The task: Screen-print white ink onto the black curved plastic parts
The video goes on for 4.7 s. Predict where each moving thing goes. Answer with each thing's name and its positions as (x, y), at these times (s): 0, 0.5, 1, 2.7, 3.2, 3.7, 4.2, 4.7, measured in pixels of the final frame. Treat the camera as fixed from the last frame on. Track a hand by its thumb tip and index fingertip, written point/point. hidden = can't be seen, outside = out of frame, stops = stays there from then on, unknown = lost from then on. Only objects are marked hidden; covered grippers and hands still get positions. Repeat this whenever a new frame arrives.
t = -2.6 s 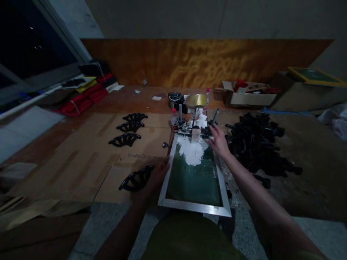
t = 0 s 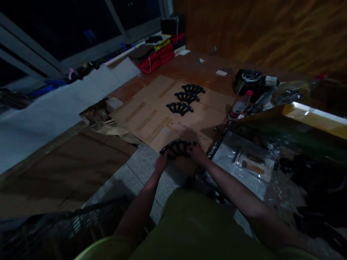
aluminium screen-printing frame with green mesh: (296, 130) (296, 130) (296, 130) (296, 130) (296, 130) (296, 130) (296, 130) (253, 171)
bunch of black curved plastic parts: (179, 149) (178, 146) (176, 140) (172, 121) stops
black curved plastic part: hidden hidden hidden outside outside (297, 176) (264, 164) hidden
right hand: (188, 152)/(189, 149) (185, 153)/(188, 147) (184, 150)/(184, 147) (279, 182)/(272, 175) (315, 230)/(316, 219) (279, 175)/(278, 167) (250, 165)/(247, 155) (298, 167)/(289, 172)

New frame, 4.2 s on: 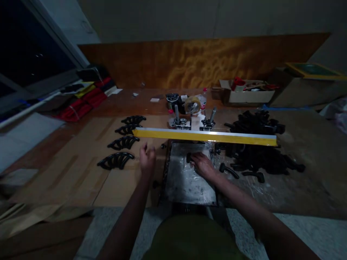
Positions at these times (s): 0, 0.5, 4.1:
aluminium screen-printing frame with green mesh: (202, 135) (194, 166) (194, 167)
left hand: (152, 147)/(146, 143) (159, 150)/(166, 153) (160, 153)/(166, 155)
right hand: (193, 162)/(189, 155) (213, 148)/(213, 153) (214, 150)/(215, 146)

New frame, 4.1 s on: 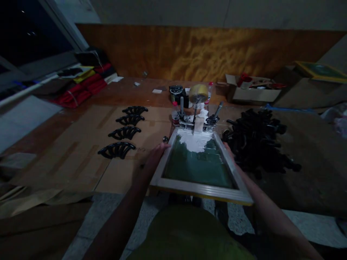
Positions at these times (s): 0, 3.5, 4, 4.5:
aluminium screen-printing frame with green mesh: (197, 160) (211, 125) (196, 160) hidden
small wooden squeegee: (199, 124) (199, 124) (199, 124) (196, 141)
left hand: (164, 144)/(170, 147) (150, 141)/(153, 142) (163, 148)/(170, 148) unknown
right hand: (216, 145)/(217, 141) (192, 159)/(190, 150) unknown

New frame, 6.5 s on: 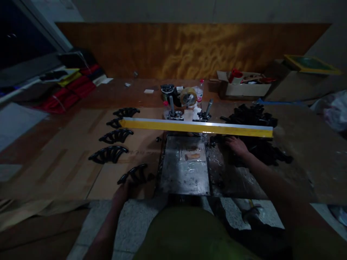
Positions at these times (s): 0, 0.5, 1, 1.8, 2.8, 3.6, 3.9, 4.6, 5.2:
aluminium screen-printing frame with green mesh: (195, 127) (195, 127) (188, 163) (187, 165) (200, 129) (199, 125) (199, 125) (195, 149) (186, 164)
small wooden squeegee: (188, 116) (188, 116) (188, 116) (184, 148) (187, 118) (187, 118) (187, 118) (187, 118) (187, 138)
bunch of black curved plastic parts: (133, 174) (126, 175) (126, 175) (126, 175) (126, 175) (120, 178) stops
black curved plastic part: (228, 141) (190, 150) hidden hidden (190, 150) hidden hidden hidden hidden
black curved plastic part: hidden hidden hidden hidden hidden (234, 157) (198, 146) hidden hidden
left hand: (131, 185)/(132, 182) (142, 137)/(148, 141) (156, 152)/(161, 151) (163, 162)/(164, 158) (153, 130)/(161, 130) unknown
right hand: (231, 146)/(225, 146) (191, 154)/(189, 151) (210, 140)/(208, 136) (192, 150)/(189, 151) (196, 153)/(195, 149) (239, 162)/(237, 160) (199, 151)/(198, 151) (202, 149)/(200, 146) (194, 141)/(192, 140)

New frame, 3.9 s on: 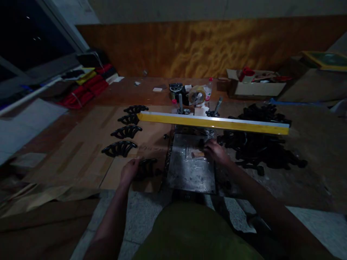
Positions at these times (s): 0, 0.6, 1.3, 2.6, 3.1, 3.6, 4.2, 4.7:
aluminium screen-printing frame with green mesh: (209, 123) (202, 147) (193, 161) (211, 135) (211, 120) stops
small wooden squeegee: (199, 112) (199, 112) (198, 136) (197, 115) stops
bunch of black curved plastic parts: (145, 168) (145, 168) (145, 168) (145, 168) (145, 168) (137, 172) (135, 167) (134, 169)
black curved plastic part: (205, 144) hidden hidden (198, 149) (172, 163) hidden hidden hidden
left hand: (140, 158)/(140, 165) (158, 132)/(168, 137) (170, 158)/(171, 153) (159, 124)/(168, 124) (166, 162)/(171, 164) (129, 187)/(130, 186) (141, 174)/(135, 170) (140, 178)/(134, 169)
right hand: (206, 149)/(205, 150) (209, 148)/(207, 145) (201, 139)/(200, 138) (213, 139)/(213, 137) (174, 165)/(174, 162) (144, 176)/(149, 173) (145, 176)/(145, 173) (145, 174)/(144, 173)

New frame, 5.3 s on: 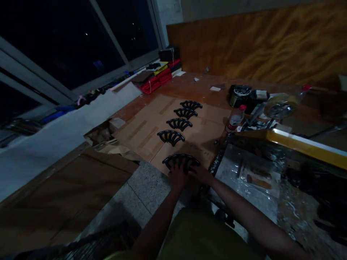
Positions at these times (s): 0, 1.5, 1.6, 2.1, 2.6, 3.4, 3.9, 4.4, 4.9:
aluminium screen-printing frame with green mesh: (298, 147) (298, 147) (298, 147) (298, 147) (298, 147) (298, 147) outside (276, 202) (271, 197)
small wooden squeegee: (281, 135) (281, 135) (281, 135) (281, 135) (281, 135) (281, 135) (281, 135) (272, 153) (259, 178)
bunch of black curved plastic parts: (181, 162) (164, 149) (163, 148) (166, 151) stops
left hand: (188, 172)/(183, 164) (171, 157)/(166, 149) (182, 158)/(179, 152) unknown
right hand: (189, 173)/(187, 169) (188, 173)/(185, 169) (222, 173)/(217, 169) unknown

